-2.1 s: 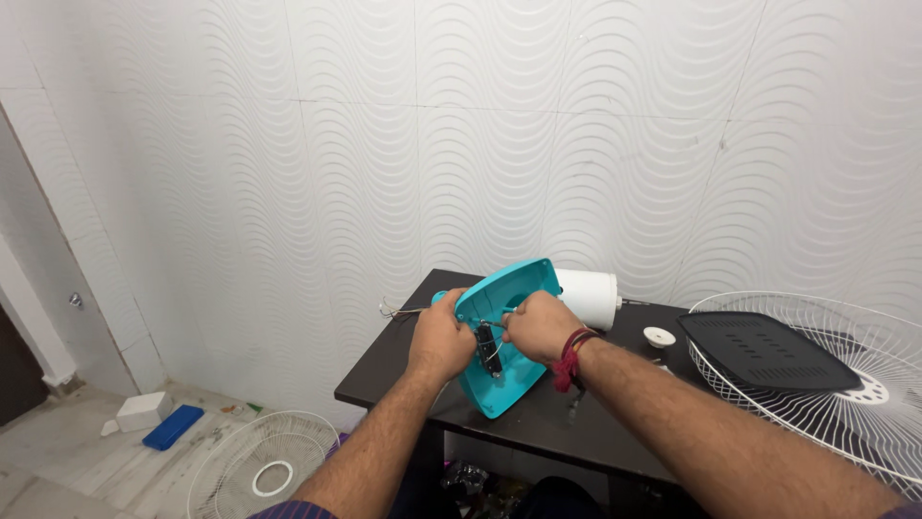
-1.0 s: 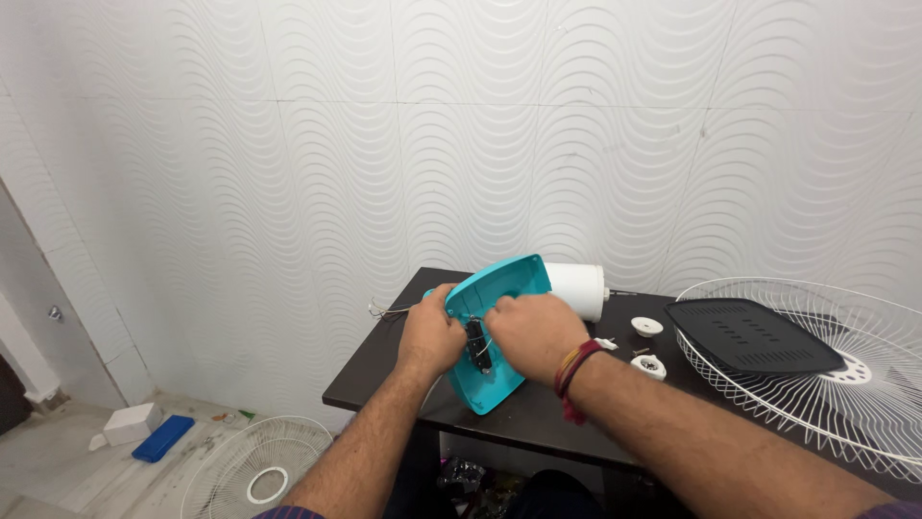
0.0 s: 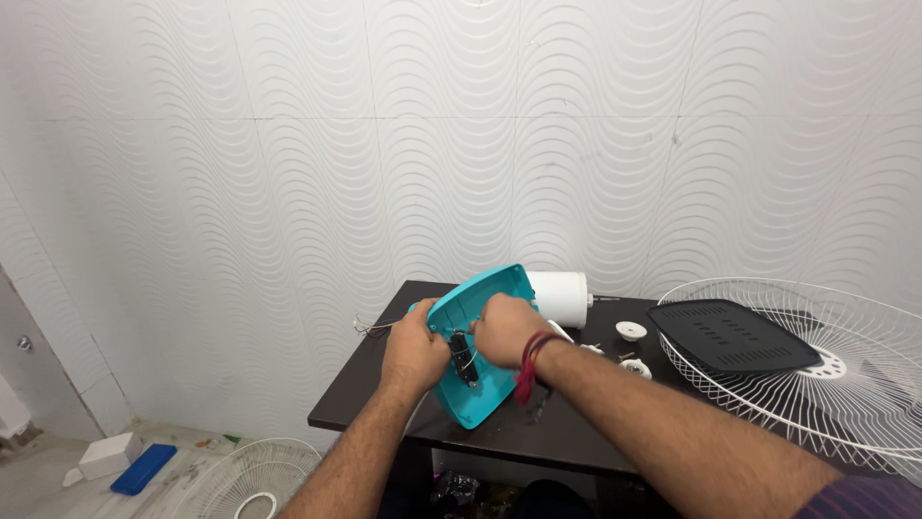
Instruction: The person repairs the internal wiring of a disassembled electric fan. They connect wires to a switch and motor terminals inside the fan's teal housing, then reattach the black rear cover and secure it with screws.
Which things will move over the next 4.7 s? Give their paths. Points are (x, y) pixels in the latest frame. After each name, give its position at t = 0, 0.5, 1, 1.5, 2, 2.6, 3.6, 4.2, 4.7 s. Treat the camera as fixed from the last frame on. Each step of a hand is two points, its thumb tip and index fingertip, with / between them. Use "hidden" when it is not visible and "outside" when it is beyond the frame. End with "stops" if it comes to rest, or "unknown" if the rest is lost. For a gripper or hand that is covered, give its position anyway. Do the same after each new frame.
teal fan base housing: (480, 343) (480, 343) (481, 342) (480, 342) (478, 338) (481, 339) (454, 331) stops
green-handled screwdriver: (470, 333) (472, 332) (475, 330) (471, 330) (493, 343) (517, 357) (577, 381) (593, 382) (593, 382)
left hand: (432, 337)/(441, 305) (433, 335)/(442, 305) (433, 335)/(444, 306) (432, 334)/(443, 307) (431, 335)/(442, 307) (449, 319)/(443, 303) (428, 359)/(419, 343) (429, 349)/(405, 329) (525, 392)/(544, 355)
right hand: (474, 328)/(489, 340) (489, 344)/(488, 337) (487, 336)/(487, 337) (476, 330)/(493, 342) (475, 325)/(485, 334) (524, 361)/(527, 364) (572, 387)/(571, 376) (694, 340)/(674, 316) (703, 376)/(696, 336)

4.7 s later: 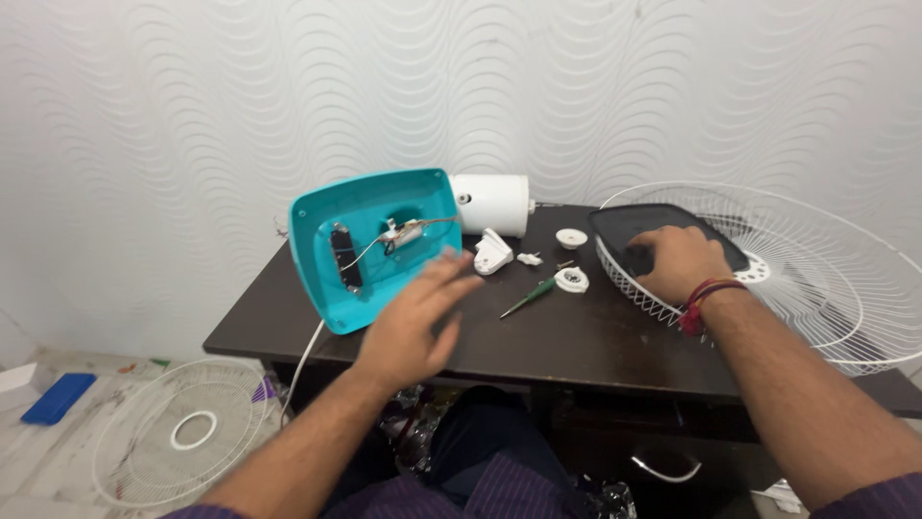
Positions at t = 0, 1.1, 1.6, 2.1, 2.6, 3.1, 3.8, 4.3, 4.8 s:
black vented cover: (666, 238) (453, 277) (478, 269) (502, 289) (413, 248) (380, 247) (362, 260) (354, 270) (367, 267)
left hand: (454, 316)/(473, 275) (429, 292)/(433, 266) (438, 294)/(412, 246) (488, 362)/(516, 299) (396, 281)/(387, 266) (347, 293)/(292, 249) (321, 304)/(298, 255) (320, 305)/(284, 257) (313, 298)/(291, 260)
right hand: (639, 286)/(635, 246) (535, 352)/(527, 298) (548, 307)/(547, 291) (567, 307)/(578, 296) (508, 285)/(527, 231) (454, 260)/(470, 223) (449, 279)/(469, 224) (445, 282)/(470, 217) (473, 243)/(470, 234)

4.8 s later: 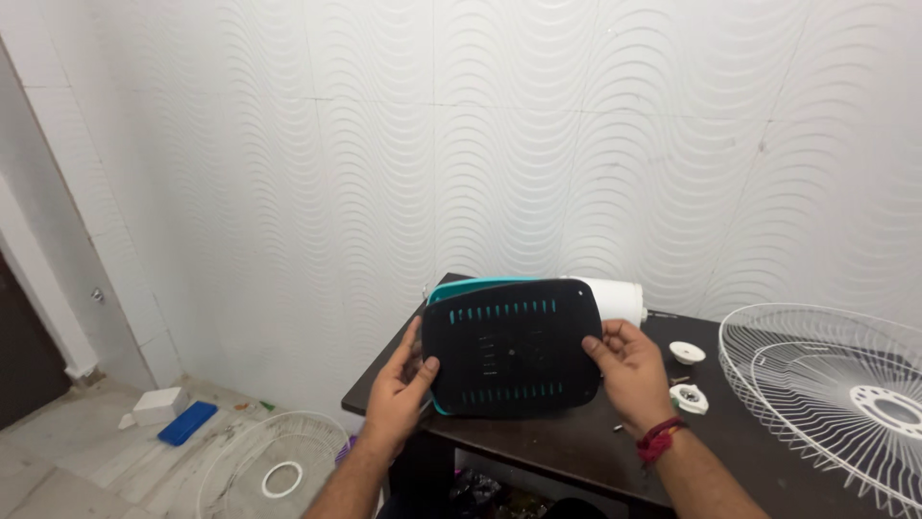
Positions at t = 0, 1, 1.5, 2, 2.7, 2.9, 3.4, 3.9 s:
teal fan base housing: (458, 287) (458, 287) (458, 287) (458, 287) (458, 287) (458, 287) (479, 305) (479, 299)
black vented cover: (510, 349) (525, 317) (527, 335) (506, 359) (499, 357) (502, 359) (504, 357) (502, 351)
left hand: (434, 362)/(419, 324) (495, 334)/(492, 318) (477, 354)/(450, 327) (447, 374)/(425, 373) (434, 380)/(412, 359) (449, 389)/(409, 351) (469, 437)/(404, 334) (472, 431)/(404, 328)
right hand: (585, 338)/(582, 329) (565, 347)/(566, 324) (577, 371)/(584, 339) (556, 376)/(591, 323) (555, 373)/(578, 326) (558, 368)/(585, 337) (554, 389)/(570, 350) (562, 375)/(582, 348)

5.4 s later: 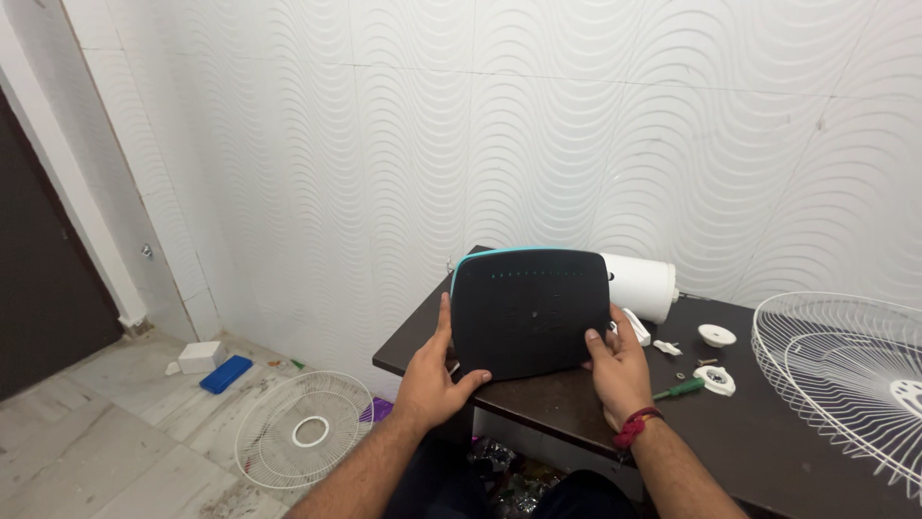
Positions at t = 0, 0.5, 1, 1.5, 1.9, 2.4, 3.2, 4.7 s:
teal fan base housing: (483, 255) (502, 253) (528, 244) (529, 244) (529, 244) (527, 241) (524, 240) (518, 243)
left hand: (488, 375)/(436, 293) (467, 319)/(459, 297) (479, 323)/(467, 294) (476, 323)/(469, 302) stops
right hand: (590, 336)/(603, 304) (588, 344)/(581, 325) (589, 339)/(590, 328) (694, 344)/(693, 341) (714, 382)/(707, 380) (713, 383)/(711, 360) (692, 368)/(705, 360) (595, 361)/(598, 355)

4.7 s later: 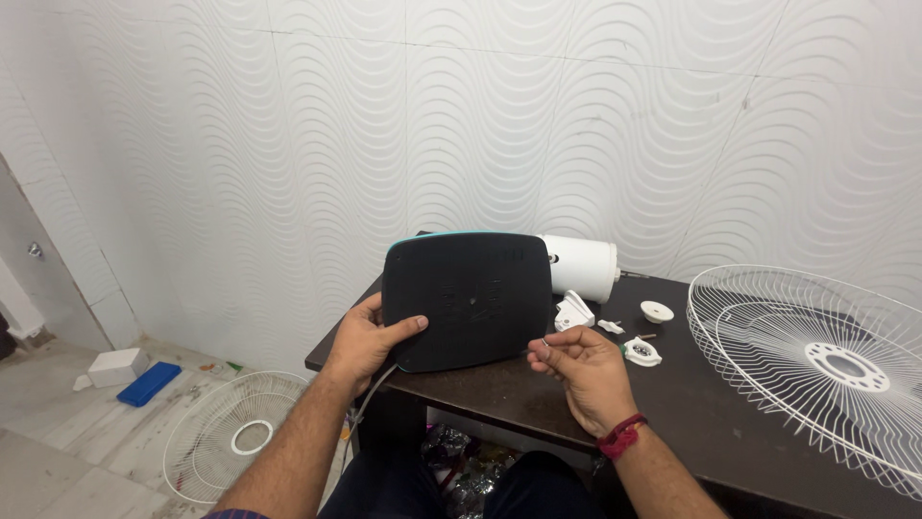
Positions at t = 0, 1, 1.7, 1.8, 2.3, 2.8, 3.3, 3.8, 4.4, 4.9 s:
teal fan base housing: (447, 234) (426, 246) stops
black vented cover: (468, 300) (483, 298) (482, 293) stops
green-handled screwdriver: (621, 349) (621, 349) (621, 349) (621, 349) (621, 349) (621, 349) (603, 363) (497, 390) stops
small metal screw: (546, 342) (449, 375) (439, 366) stops
left hand: (423, 321)/(416, 302) (444, 336)/(431, 306) stops
right hand: (544, 347)/(547, 340) (449, 378)/(449, 375) (441, 373)/(441, 369) (442, 374)/(443, 370) (440, 373)/(451, 371) (503, 340)/(513, 337) (616, 364)/(601, 352) (492, 391)/(492, 387) stops

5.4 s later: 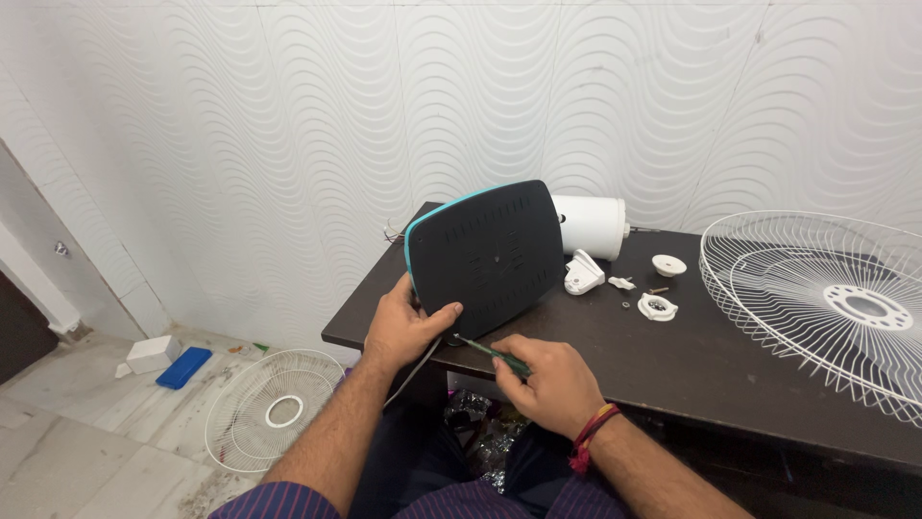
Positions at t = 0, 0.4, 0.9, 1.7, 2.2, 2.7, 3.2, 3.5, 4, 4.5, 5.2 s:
green-handled screwdriver: (500, 356) (483, 353) (483, 348) (504, 346) (497, 350) (511, 339) (512, 350) (503, 350) (502, 352) (485, 348) (482, 348)
left hand: (457, 309)/(440, 279) (460, 308)/(440, 278) (460, 309)/(439, 282) (458, 312)/(440, 275) (453, 324)/(437, 273) (455, 322)/(444, 283) (452, 327)/(446, 286) stops
right hand: (495, 363)/(495, 352) (481, 357)/(495, 349) (483, 354)/(496, 351) (494, 352)/(504, 349) (494, 360)/(495, 349) (506, 342)/(505, 336) (510, 355)/(515, 350) (501, 358)/(505, 350) (497, 359)/(501, 348) (486, 349)/(499, 354) (491, 347)/(498, 356)

